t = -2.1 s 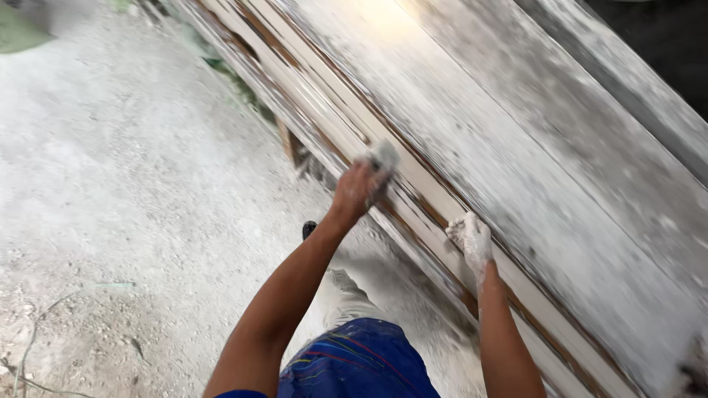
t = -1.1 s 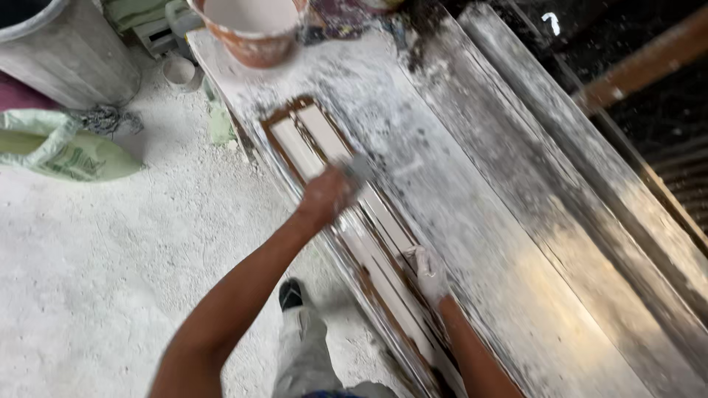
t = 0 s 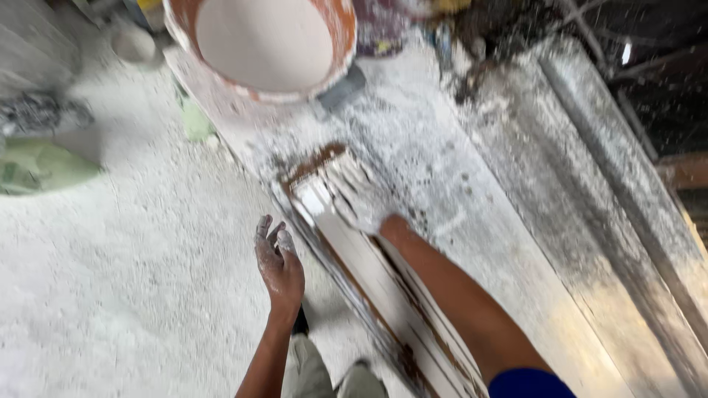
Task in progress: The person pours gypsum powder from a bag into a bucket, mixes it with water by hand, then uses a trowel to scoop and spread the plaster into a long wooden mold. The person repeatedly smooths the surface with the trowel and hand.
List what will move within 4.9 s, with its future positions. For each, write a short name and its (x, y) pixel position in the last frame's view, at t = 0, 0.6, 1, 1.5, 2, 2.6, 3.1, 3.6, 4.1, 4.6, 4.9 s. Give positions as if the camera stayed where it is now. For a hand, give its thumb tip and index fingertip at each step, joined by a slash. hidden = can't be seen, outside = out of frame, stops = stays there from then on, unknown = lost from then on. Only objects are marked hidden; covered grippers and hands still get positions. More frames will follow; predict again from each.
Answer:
left hand: (283, 234)/(265, 217) outside outside outside outside outside outside outside outside outside outside
right hand: (337, 202)/(330, 173) (437, 392)/(434, 353) outside outside outside outside outside outside outside outside outside

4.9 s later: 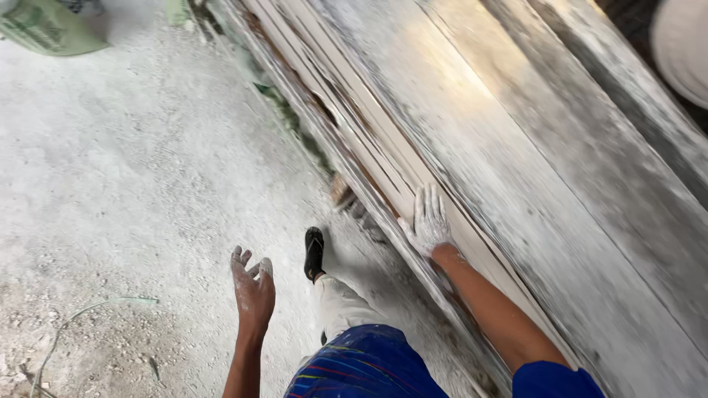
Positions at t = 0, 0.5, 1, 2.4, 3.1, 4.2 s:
left hand: (264, 264)/(237, 248) (207, 198)/(181, 189) (188, 117)/(169, 106) (281, 231)/(256, 216) (334, 353)/(310, 328) outside/(509, 384)
right hand: (400, 218)/(422, 186) (308, 124)/(311, 96) (228, 29)/(223, 1) (365, 192)/(363, 166) (438, 321)/(435, 294) outside

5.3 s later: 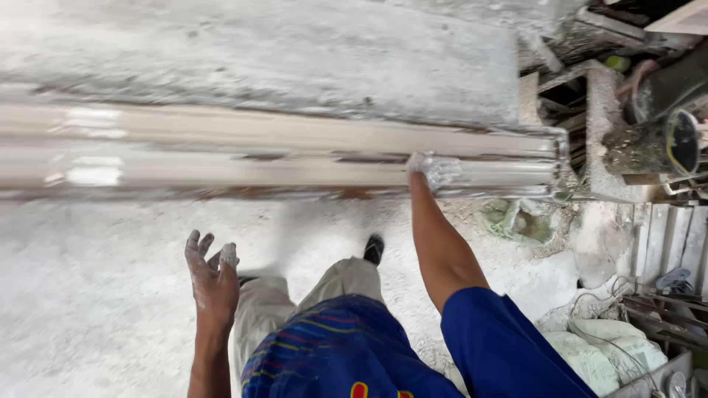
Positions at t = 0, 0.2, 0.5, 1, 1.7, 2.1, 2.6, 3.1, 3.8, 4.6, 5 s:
left hand: (229, 247)/(195, 232) (149, 279)/(106, 262) outside outside outside outside outside unknown
right hand: (429, 152)/(453, 169) (359, 151)/(390, 161) (150, 158)/(199, 161) outside outside outside outside outside outside outside outside

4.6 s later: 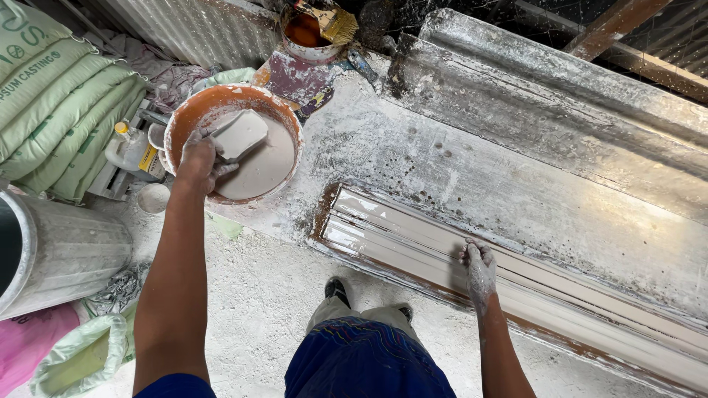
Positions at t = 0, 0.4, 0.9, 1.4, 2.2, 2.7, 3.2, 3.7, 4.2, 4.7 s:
grey plastic scoop: (238, 136) (272, 118) (363, 177) (342, 182) (371, 178) (430, 176) (491, 194) (609, 239) outside outside
left hand: (215, 142)/(215, 130) (242, 125)/(251, 117) (341, 179)/(346, 167) (324, 187)/(323, 172) (352, 184)/(350, 172) (412, 179)/(415, 160) (471, 192)/(477, 174) (584, 233)/(594, 216) (706, 304)/outside outside
right hand: (471, 244)/(469, 241) (473, 248)/(468, 245) (485, 257)/(482, 252) (486, 263)/(483, 259) (491, 264)/(487, 260) (504, 270)/(503, 266) (538, 287)/(536, 283) (642, 337)/(640, 332) outside outside

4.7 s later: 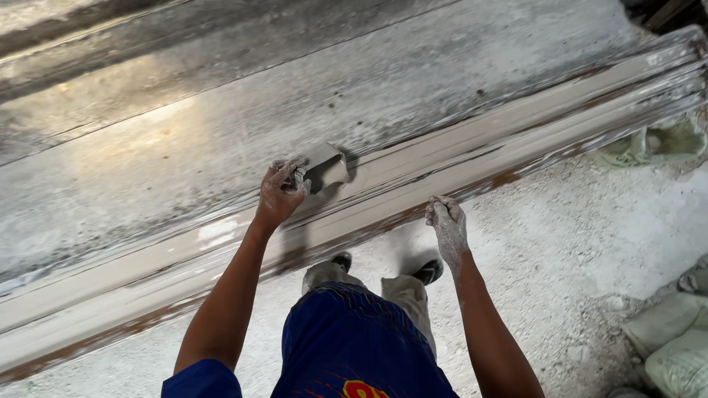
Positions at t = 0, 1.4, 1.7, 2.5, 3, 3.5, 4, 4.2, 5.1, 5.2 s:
grey plastic scoop: (322, 169) (494, 60) (516, 37) (543, 35) (460, 87) (336, 119) (217, 165) (173, 171) outside outside
left hand: (309, 183)/(304, 160) (484, 79)/(480, 53) (509, 59)/(502, 32) (545, 56)/(534, 34) (479, 105)/(454, 88) (365, 136)/(337, 122) (259, 169)/(228, 160) (205, 178)/(172, 170) outside outside
right hand: (436, 203)/(431, 200) (600, 82)/(599, 81) (607, 52)/(597, 58) (563, 56)/(553, 62) outside (508, 24)/(493, 33) (318, 147)/(295, 113) (253, 163)/(226, 131) (55, 225)/(35, 199) (24, 231)/(2, 206)

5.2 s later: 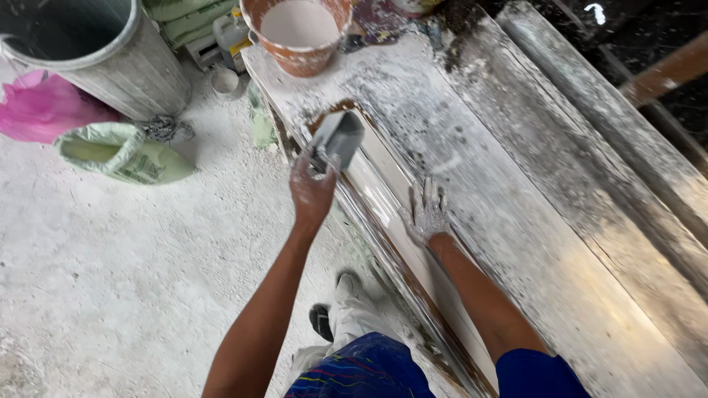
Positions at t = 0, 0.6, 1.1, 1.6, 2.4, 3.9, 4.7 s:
grey plastic scoop: (336, 140) outside (286, 15) (292, 2) (312, 39) (332, 79) (390, 138)
left hand: (336, 158)/(318, 136) outside (290, 22)/(291, 9) outside (292, 27)/(302, 28) (319, 73)/(325, 65) (380, 130)/(393, 120)
right hand: (399, 206)/(416, 180) (336, 98)/(340, 87) (390, 148)/(381, 153) (390, 184)/(381, 183) (416, 248)/(408, 246) (398, 260)/(391, 253) (395, 301)/(390, 293)

